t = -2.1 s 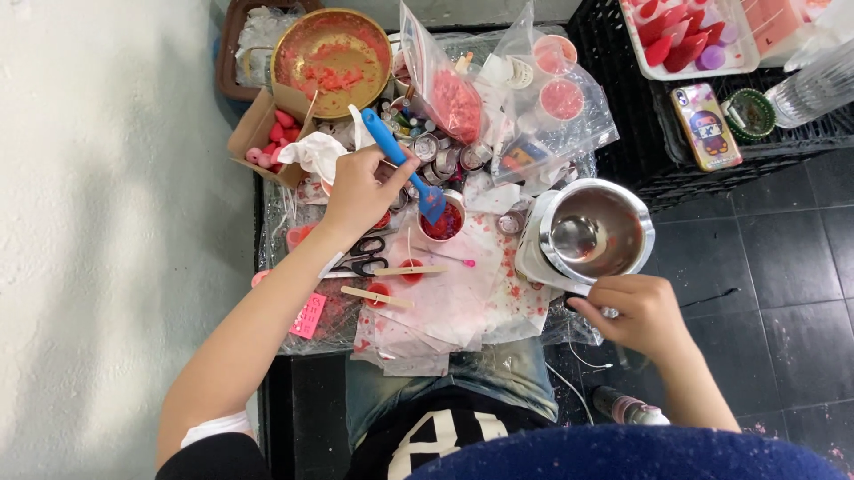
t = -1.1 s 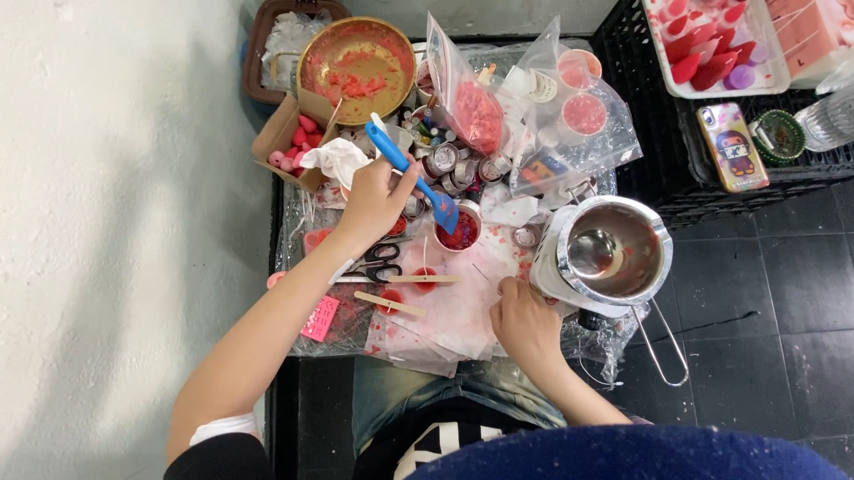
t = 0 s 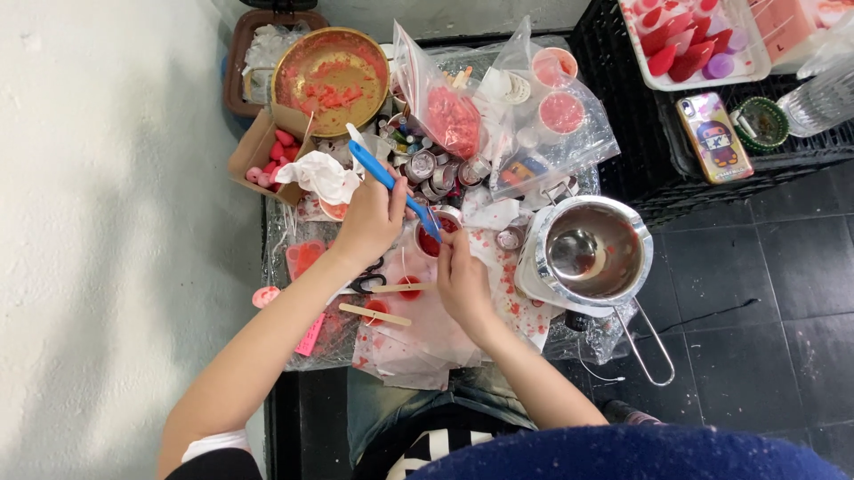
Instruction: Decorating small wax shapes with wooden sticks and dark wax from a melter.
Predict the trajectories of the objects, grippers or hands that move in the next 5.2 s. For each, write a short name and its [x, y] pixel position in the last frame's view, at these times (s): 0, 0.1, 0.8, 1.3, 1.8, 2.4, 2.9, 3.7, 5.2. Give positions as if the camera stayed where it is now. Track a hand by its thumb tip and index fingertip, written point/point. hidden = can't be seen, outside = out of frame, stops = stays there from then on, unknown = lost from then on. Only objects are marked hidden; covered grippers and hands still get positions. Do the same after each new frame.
blue silicone spatula: [396, 191] [394, 188] [384, 186] [380, 188] [382, 190] [379, 194] [379, 196] [378, 190] [389, 197]
left hand: [405, 182]/[398, 178] [404, 181]/[396, 179] [388, 175]/[383, 175] [384, 176]/[381, 177] [382, 178]/[380, 180] [379, 181]/[377, 181] [380, 183]/[378, 183] [384, 178]/[376, 178] [399, 181]/[391, 197]

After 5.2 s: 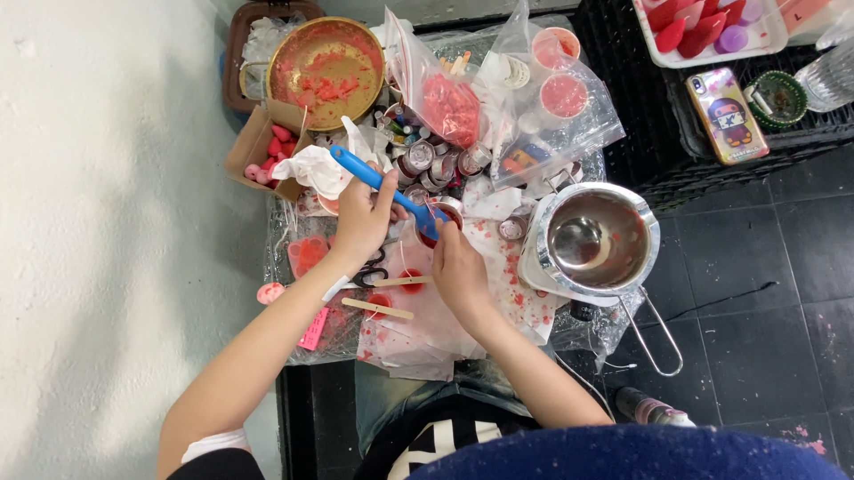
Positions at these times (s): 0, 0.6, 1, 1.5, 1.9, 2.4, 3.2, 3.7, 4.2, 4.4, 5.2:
thin metal pick with pink tip: [432, 217] [446, 228] [450, 233] [454, 234] [440, 226] [441, 229] [438, 230] [442, 233] [442, 233] [432, 234] [441, 238]
left hand: [396, 174]/[388, 190] [377, 172]/[377, 189] [365, 169]/[368, 185] [388, 184]/[384, 198] [377, 173]/[384, 182] [375, 177]/[382, 189] [375, 179]/[386, 193] [369, 180]/[380, 193] [367, 182]/[381, 196] [371, 183]/[383, 196] [382, 184]/[390, 194]
right hand: [439, 238]/[441, 231] [448, 244]/[452, 240] [455, 248]/[459, 243] [458, 240]/[460, 234] [450, 246]/[452, 234] [447, 248]/[450, 245] [445, 254]/[447, 248] [447, 254]/[451, 249] [446, 252]/[449, 247] [439, 254]/[444, 253] [448, 253]/[450, 245]

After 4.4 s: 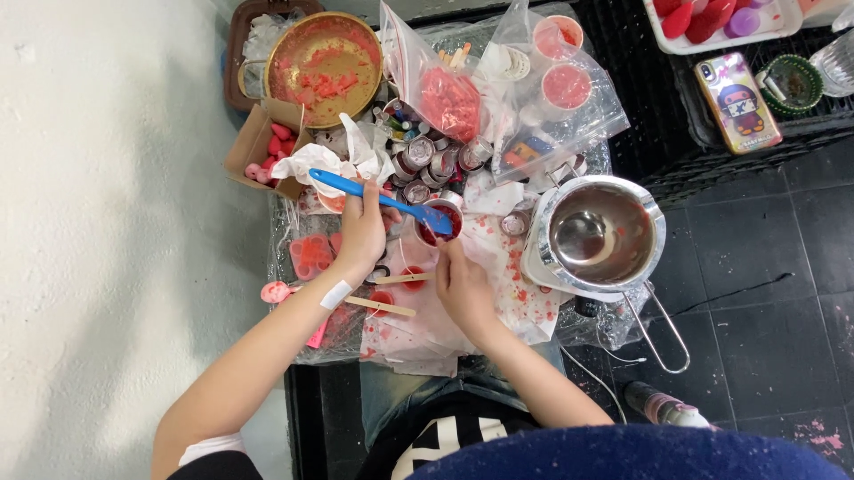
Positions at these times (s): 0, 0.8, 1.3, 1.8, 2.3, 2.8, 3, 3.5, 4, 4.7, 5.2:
blue silicone spatula: [382, 200] [386, 200] [388, 203] [378, 204] [380, 208] [379, 205] [376, 207] [371, 208] [374, 208] [353, 210] [359, 205]
thin metal pick with pink tip: [432, 233] [441, 237] [439, 231] [445, 226] [440, 225] [432, 233] [443, 230] [438, 228] [448, 228] [453, 231] [465, 241]
left hand: [370, 183]/[383, 196] [381, 185]/[389, 194] [379, 186]/[393, 200] [370, 189]/[383, 202] [372, 191]/[387, 206] [367, 187]/[382, 199] [365, 189]/[377, 200] [357, 193]/[372, 202] [364, 191]/[376, 201] [340, 197]/[354, 205] [348, 190]/[360, 201]
right hand: [440, 253]/[445, 252] [448, 253]/[450, 244] [446, 251]/[447, 245] [451, 249]/[453, 241] [446, 245]/[448, 238] [443, 249]/[445, 245] [450, 246]/[452, 242] [444, 249]/[447, 247] [453, 245]/[456, 242] [461, 245]/[462, 235] [477, 259]/[478, 250]

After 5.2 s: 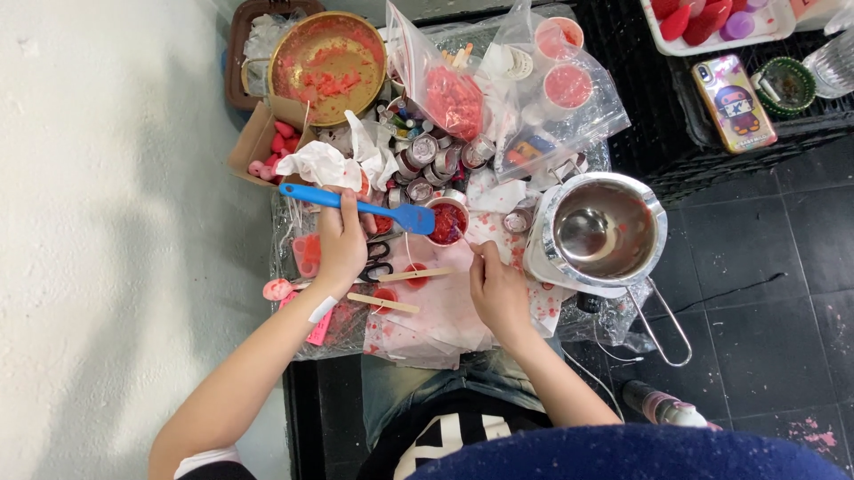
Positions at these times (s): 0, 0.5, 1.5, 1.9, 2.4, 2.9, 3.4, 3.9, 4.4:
blue silicone spatula: [358, 205] [358, 204] [368, 191] [375, 181] [383, 176] [381, 170] [382, 168] [377, 173] [370, 182]
left hand: [348, 191]/[359, 201] [350, 190]/[361, 201] [348, 172]/[361, 180] [346, 155]/[362, 169] [361, 149]/[377, 165] [365, 140]/[380, 159] [368, 140]/[381, 160] [358, 143]/[374, 162] [354, 161]/[370, 174]
right hand: [476, 258]/[477, 250] [485, 270]/[487, 262] [430, 233]/[439, 200] [430, 230]/[444, 202] [426, 233]/[439, 204] [419, 237]/[435, 219] [417, 237]/[434, 221] [430, 229]/[454, 226] [444, 226]/[443, 217]

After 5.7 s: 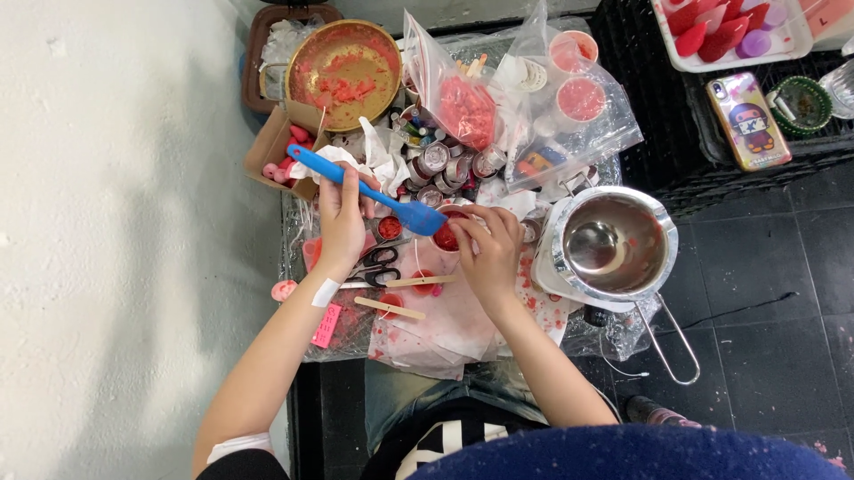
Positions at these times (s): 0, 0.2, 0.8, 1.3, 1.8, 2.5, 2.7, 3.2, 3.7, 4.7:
blue silicone spatula: [367, 189] [371, 190] [378, 194] [381, 200] [351, 204] [455, 298] [453, 295] [444, 293] [461, 304] [453, 305]
left hand: [347, 172]/[356, 173] [355, 174]/[364, 175] [369, 177]/[377, 182] [371, 183]/[380, 189] [330, 190]/[337, 188] [447, 353]/[458, 332] [422, 350]/[426, 310] [445, 321]/[454, 307] [460, 324]/[461, 302] [453, 323]/[452, 304]
right hand: [453, 230]/[456, 224] [451, 232]/[458, 229] [434, 231]/[440, 224] [437, 234]/[442, 227] [465, 239]/[456, 224] [483, 239]/[469, 226] [483, 243]/[471, 229] [460, 270]/[457, 236] [473, 271]/[463, 254] [485, 251]/[470, 256]

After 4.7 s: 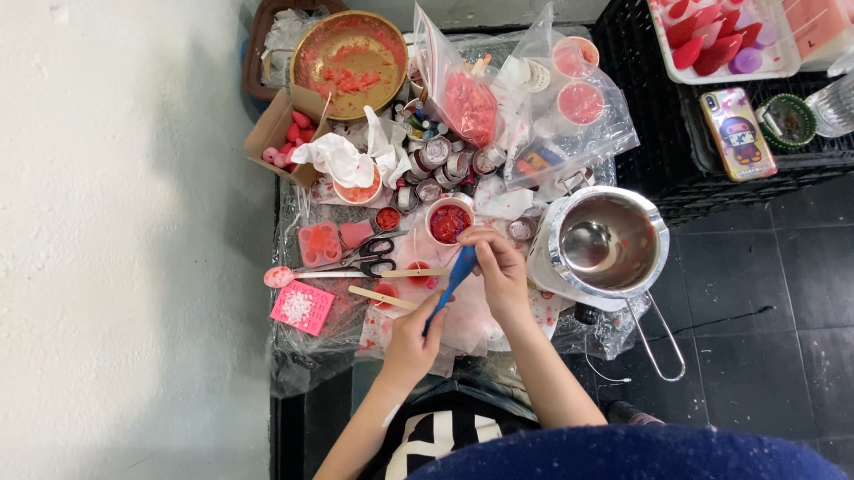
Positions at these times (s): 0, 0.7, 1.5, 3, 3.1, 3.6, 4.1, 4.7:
left hand: [445, 312]/[445, 293] [435, 312]/[445, 301] [444, 307]/[449, 285] [443, 301]/[456, 286] stops
right hand: [481, 243]/[466, 247] [457, 214]/[464, 207] [456, 241]/[458, 231] [469, 232]/[464, 218] [469, 228]/[460, 217] [456, 242]/[461, 229] [475, 227]/[464, 224] [464, 229]/[460, 233]

